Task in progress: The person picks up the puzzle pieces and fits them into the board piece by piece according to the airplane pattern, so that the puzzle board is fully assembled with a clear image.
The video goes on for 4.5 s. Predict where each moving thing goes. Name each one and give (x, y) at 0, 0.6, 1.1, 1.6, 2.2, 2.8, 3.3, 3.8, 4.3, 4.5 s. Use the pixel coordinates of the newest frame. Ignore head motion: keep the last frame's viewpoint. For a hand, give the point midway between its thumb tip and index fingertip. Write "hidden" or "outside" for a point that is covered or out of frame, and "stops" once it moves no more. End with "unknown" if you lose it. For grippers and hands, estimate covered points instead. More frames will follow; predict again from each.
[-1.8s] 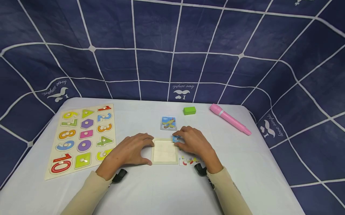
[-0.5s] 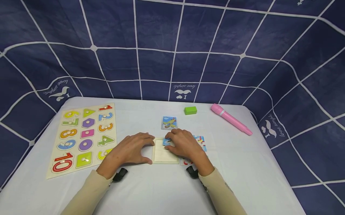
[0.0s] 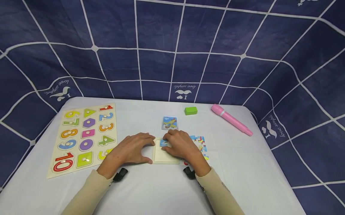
right hand: (161, 145) (157, 146) (156, 146) (156, 146) (162, 142) (170, 140) (177, 139) (181, 140) (187, 140) (189, 139)

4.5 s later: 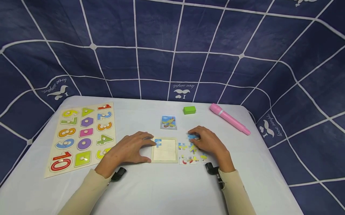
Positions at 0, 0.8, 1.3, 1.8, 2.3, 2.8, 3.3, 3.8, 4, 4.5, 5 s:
blue sky edge puzzle piece: (192, 137) (192, 137) (191, 138) (186, 138) (181, 140) (175, 141) (170, 142) (166, 142) stops
right hand: (188, 138) (190, 139) (189, 139) (185, 140) (179, 141) (174, 143) (169, 144) (165, 144) (164, 145) stops

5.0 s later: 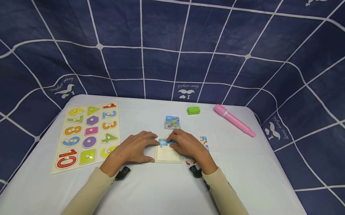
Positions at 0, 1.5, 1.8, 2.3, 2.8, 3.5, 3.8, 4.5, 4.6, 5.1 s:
blue and red airplane tail puzzle piece: (203, 140) (203, 140) (203, 140) (203, 140) (203, 140) (204, 139) (203, 139) (199, 139) (199, 138) (193, 140)
right hand: (166, 146) (183, 142) (189, 141) (195, 141) (200, 141) (202, 141) (202, 141) (197, 141) (196, 141) (191, 142)

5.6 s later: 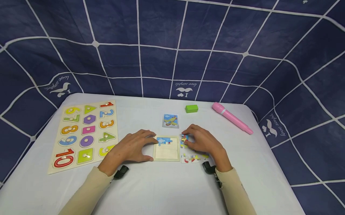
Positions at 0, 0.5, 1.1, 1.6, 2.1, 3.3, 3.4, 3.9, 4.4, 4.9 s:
blue and red airplane tail puzzle piece: (185, 139) (180, 140) (175, 141) stops
right hand: (182, 140) (176, 141) (172, 143) (170, 144) (171, 144) (181, 146) stops

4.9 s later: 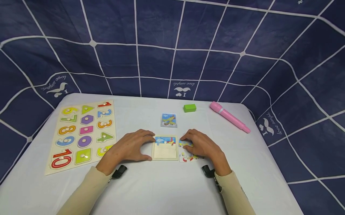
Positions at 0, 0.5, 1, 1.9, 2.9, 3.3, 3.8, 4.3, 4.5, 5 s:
blue and yellow wing puzzle piece: (183, 144) (181, 144) (176, 144) (167, 145) (161, 147) stops
right hand: (181, 146) (179, 146) (175, 146) (165, 148) (158, 150) (156, 149) (156, 149) (157, 149) (160, 148) (165, 148)

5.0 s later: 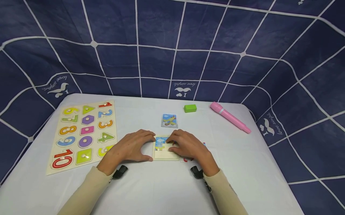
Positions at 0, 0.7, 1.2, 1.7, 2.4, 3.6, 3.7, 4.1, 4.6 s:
right hand: (165, 148) (174, 147) (178, 147) (182, 147) (187, 148) (189, 150) (189, 150) stops

